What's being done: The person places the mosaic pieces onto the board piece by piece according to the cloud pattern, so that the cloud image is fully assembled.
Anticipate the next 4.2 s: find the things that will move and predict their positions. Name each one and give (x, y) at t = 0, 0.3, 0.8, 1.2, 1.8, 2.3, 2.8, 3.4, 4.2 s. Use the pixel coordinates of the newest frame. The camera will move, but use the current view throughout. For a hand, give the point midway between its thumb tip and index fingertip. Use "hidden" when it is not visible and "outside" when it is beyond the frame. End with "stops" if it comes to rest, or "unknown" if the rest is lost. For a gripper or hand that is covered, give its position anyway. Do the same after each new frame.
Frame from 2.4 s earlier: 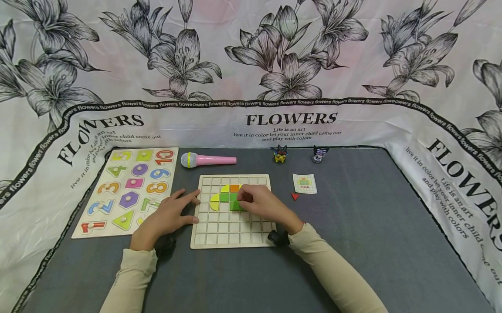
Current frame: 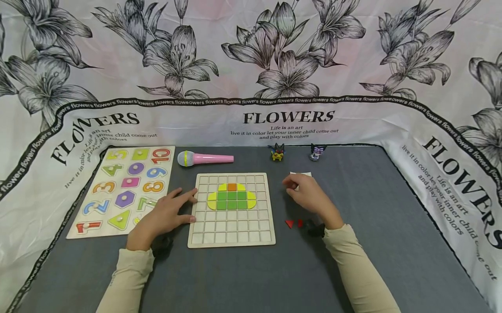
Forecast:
red triangle tile: hidden hidden hidden hidden (264, 198) (239, 203) (225, 210) (220, 212) (220, 216)
right hand: (288, 188) (293, 192) (295, 194) (292, 194) (268, 195) (245, 201) (230, 208) (225, 210) (225, 214)

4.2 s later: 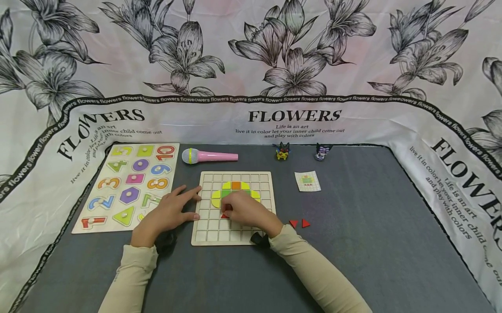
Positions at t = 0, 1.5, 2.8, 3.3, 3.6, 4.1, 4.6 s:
red triangle tile: (293, 223) hidden hidden (270, 210) (256, 210) (238, 212) (235, 216)
right hand: (229, 212) (274, 210) (291, 216) (273, 209) (259, 208) (243, 208) (238, 213)

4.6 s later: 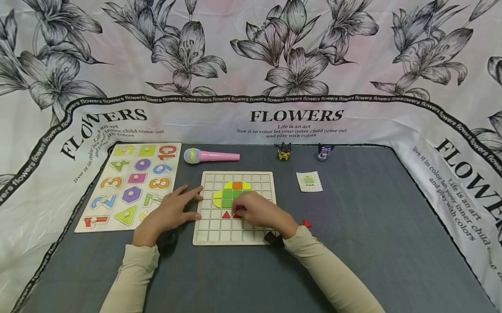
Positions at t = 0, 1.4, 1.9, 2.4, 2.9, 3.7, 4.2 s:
red triangle tile: (307, 223) hidden hidden (305, 224) (306, 224) (287, 216) (259, 211)
right hand: (240, 213) (264, 206) (290, 208) (309, 220) (308, 223) (291, 212) (265, 209)

